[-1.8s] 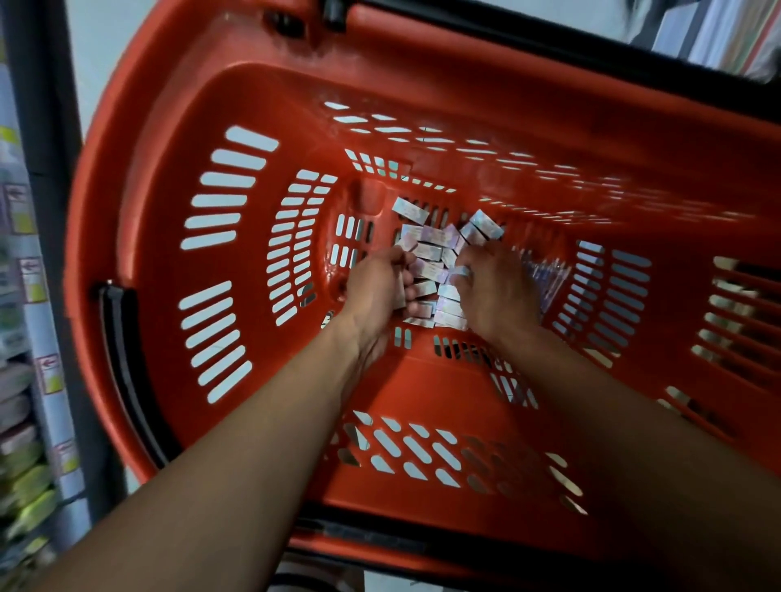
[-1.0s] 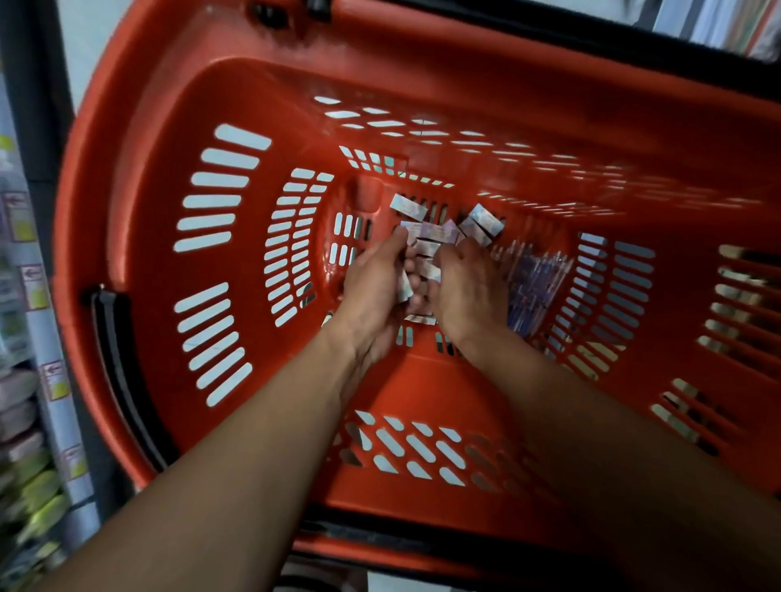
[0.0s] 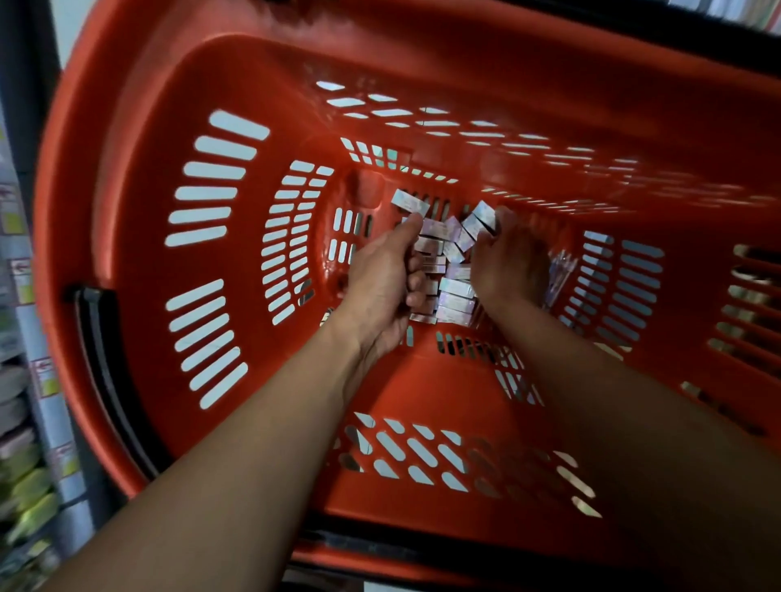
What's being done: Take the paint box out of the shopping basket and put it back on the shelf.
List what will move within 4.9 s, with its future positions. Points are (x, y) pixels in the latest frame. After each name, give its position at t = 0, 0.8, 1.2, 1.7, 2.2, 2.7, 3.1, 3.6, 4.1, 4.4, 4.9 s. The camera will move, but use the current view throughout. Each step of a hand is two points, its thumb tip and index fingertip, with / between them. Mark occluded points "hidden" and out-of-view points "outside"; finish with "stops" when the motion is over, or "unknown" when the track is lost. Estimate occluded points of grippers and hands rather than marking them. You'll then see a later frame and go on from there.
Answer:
small pale blue box: (475, 228) (475, 228) (472, 233) (480, 219) (538, 327) hidden hidden hidden hidden hidden hidden
small pale blue box: (486, 216) (406, 281) hidden hidden hidden hidden hidden hidden hidden hidden hidden
left hand: (422, 221)/(419, 243) (427, 201)/(446, 231) (435, 226)/(430, 234) (443, 221)/(423, 246) (463, 312)/(472, 294) unknown
right hand: (489, 229)/(502, 208) (419, 267)/(410, 267) (481, 252)/(484, 236) (487, 235)/(500, 224) (535, 362)/(545, 325) unknown

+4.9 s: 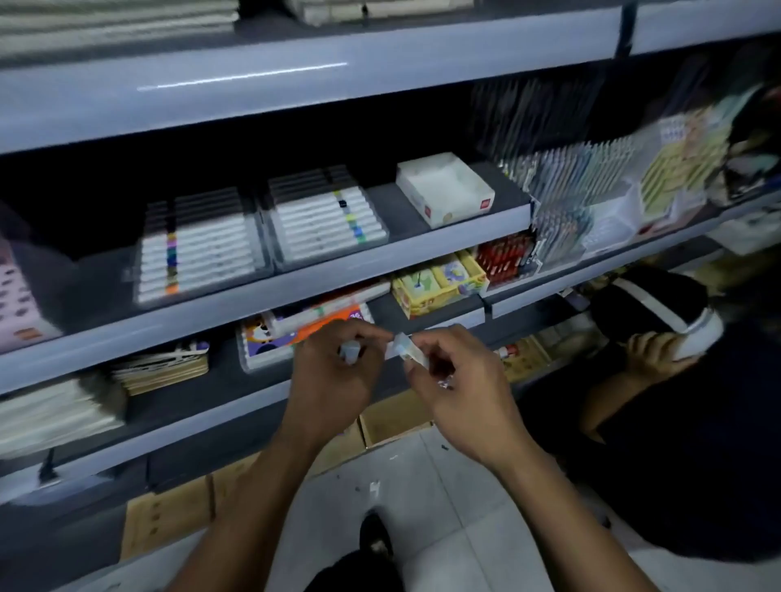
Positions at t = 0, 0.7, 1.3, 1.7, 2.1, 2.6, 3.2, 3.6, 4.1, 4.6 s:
small pale blue box: (408, 350) (472, 193) (453, 168) (431, 179) (419, 175) (431, 162) stops
small pale blue box: (350, 352) hidden hidden hidden hidden hidden (433, 198) (440, 199) (448, 173) (448, 161)
left hand: (376, 339)/(391, 340) (442, 209)/(447, 200) (444, 211)/(442, 199) (437, 207)/(439, 206) (435, 211)/(438, 208) (399, 167)/(415, 198) (391, 180)/(426, 198) (404, 187)/(437, 185) (422, 170)/(438, 176) (444, 201)/(441, 196)
right hand: (410, 363)/(408, 352) (472, 208)/(469, 195) (452, 180)/(451, 167) (431, 181)/(425, 180) (422, 172)/(439, 184) (436, 151)/(427, 156) (431, 226)/(436, 213) (435, 205)/(435, 199) (443, 187)/(442, 174) (451, 166)/(440, 157)

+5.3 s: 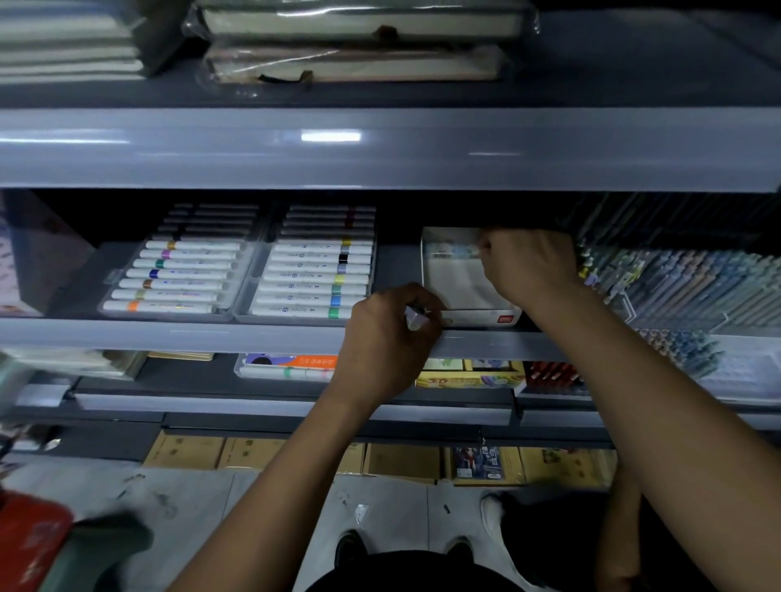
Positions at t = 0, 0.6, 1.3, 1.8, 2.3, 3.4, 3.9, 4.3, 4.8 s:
small pastel box: hidden hidden (425, 294) (460, 270) (441, 266) (436, 262) stops
small pale blue box: hidden hidden hidden hidden hidden (397, 302) (446, 262) (483, 259) (469, 262)
left hand: (432, 314)/(441, 313) (403, 253)/(415, 316) (381, 246)/(424, 314) (449, 306)/(451, 298) (444, 308)/(452, 308) (368, 254)/(409, 280) (400, 272)/(423, 297) (435, 314)/(442, 309) (431, 312)/(443, 308)
right hand: (500, 244)/(500, 252) (439, 276)/(434, 277) (434, 310)/(435, 294) (467, 277)/(467, 259) (442, 272)/(445, 266) (395, 320)/(409, 302) (446, 277)/(452, 254) (480, 266)/(477, 244) (483, 266)/(480, 258)

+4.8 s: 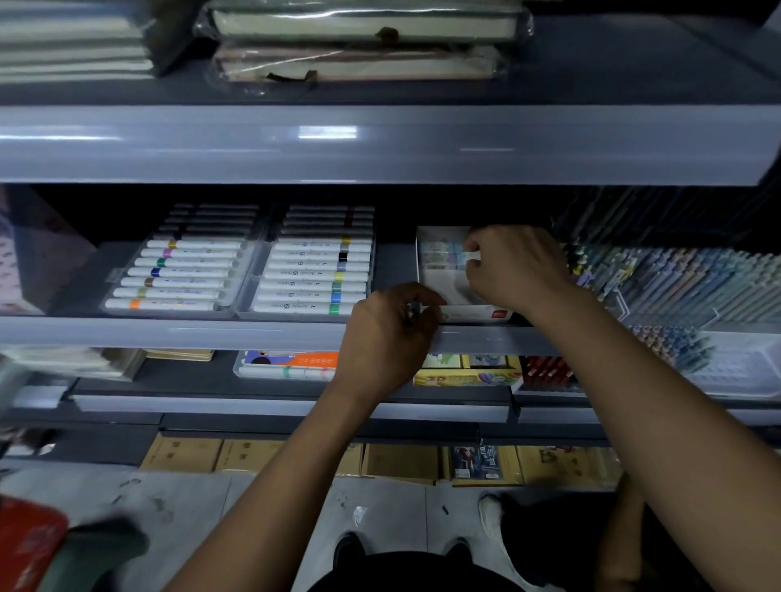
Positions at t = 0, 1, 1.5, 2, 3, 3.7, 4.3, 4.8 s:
small pale blue box: hidden (395, 293) (394, 282) (448, 260) (434, 273) hidden hidden (435, 272)
small pale blue box: hidden hidden hidden hidden (406, 309) (414, 296) (464, 269) (479, 264)
left hand: (430, 308)/(442, 304) (410, 310)/(420, 268) (409, 284)/(420, 279) (404, 292)/(414, 280) (419, 310)/(432, 307) (387, 277)/(397, 285) (409, 297)/(420, 290) (421, 306)/(429, 299)
right hand: (480, 263)/(478, 255) (461, 269)/(453, 271) (414, 310)/(421, 288) (463, 271)/(463, 253) (438, 274)/(449, 270) (407, 299)/(420, 285) (466, 277)/(468, 259) (479, 270)/(479, 250)

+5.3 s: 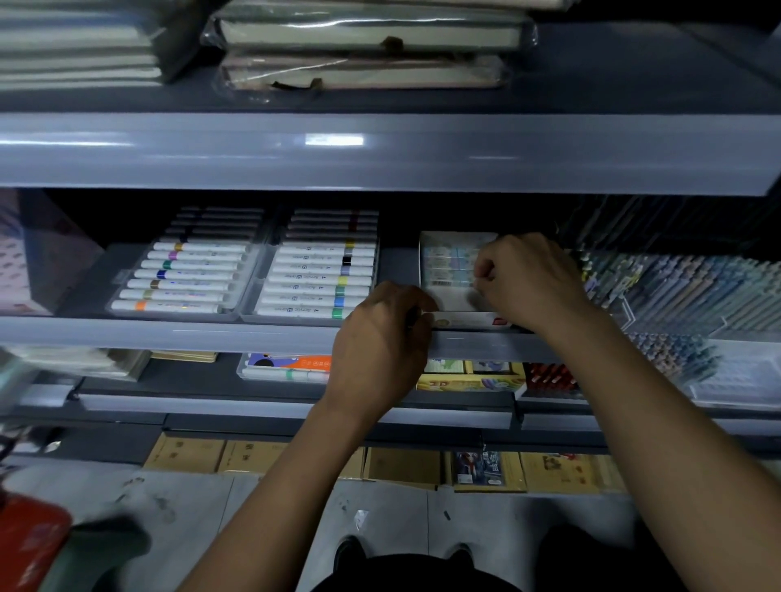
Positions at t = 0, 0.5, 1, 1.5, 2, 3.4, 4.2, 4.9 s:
left hand: (423, 314)/(432, 307) (425, 312)/(435, 303) (356, 350)/(354, 346) (162, 539)/(156, 525) outside outside outside outside
right hand: (480, 278)/(478, 277) (483, 271)/(485, 283) (406, 344)/(411, 337) (239, 495)/(247, 477) outside outside outside (4, 571)/(8, 565)

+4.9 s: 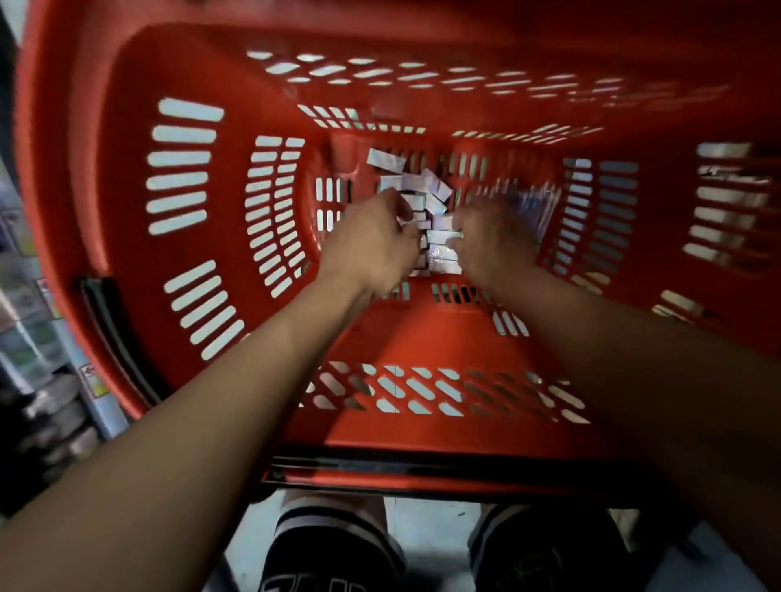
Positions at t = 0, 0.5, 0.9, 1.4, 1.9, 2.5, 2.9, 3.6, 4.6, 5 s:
small pale purple box: (442, 253) (441, 242) (416, 261) hidden hidden hidden (381, 231) (378, 238) stops
small pale purple box: (443, 237) (443, 237) (443, 237) (447, 221) (400, 246) (393, 231) (382, 229) (382, 236) stops
small pale purple box: (414, 183) (414, 183) (414, 183) (414, 183) (414, 183) (415, 183) (423, 183) (384, 234) (388, 239) (381, 235)
small pale purple box: (437, 186) (437, 186) (437, 186) (437, 186) (437, 186) hidden hidden (432, 185) (399, 217) (384, 232)
small pastel box: (434, 205) (434, 205) (434, 205) (434, 205) (434, 205) (434, 205) (434, 205) (434, 205) (428, 197) (443, 191)
left hand: (410, 222)/(410, 218) (397, 237)/(402, 239) (420, 230)/(422, 240) (390, 231)/(408, 223) (385, 215)/(407, 223) (376, 193)/(404, 208) (355, 180)/(398, 200) (383, 197)/(395, 201) (393, 205)/(399, 204) (378, 188)/(394, 202)
right hand: (451, 239)/(459, 227) (464, 242)/(461, 229) (418, 263)/(421, 252) (450, 221)/(457, 207) (406, 237)/(405, 241) (433, 186)/(434, 160) (432, 191)/(438, 190) (442, 187)/(443, 160) (439, 203)/(440, 185) (443, 202)/(458, 201)

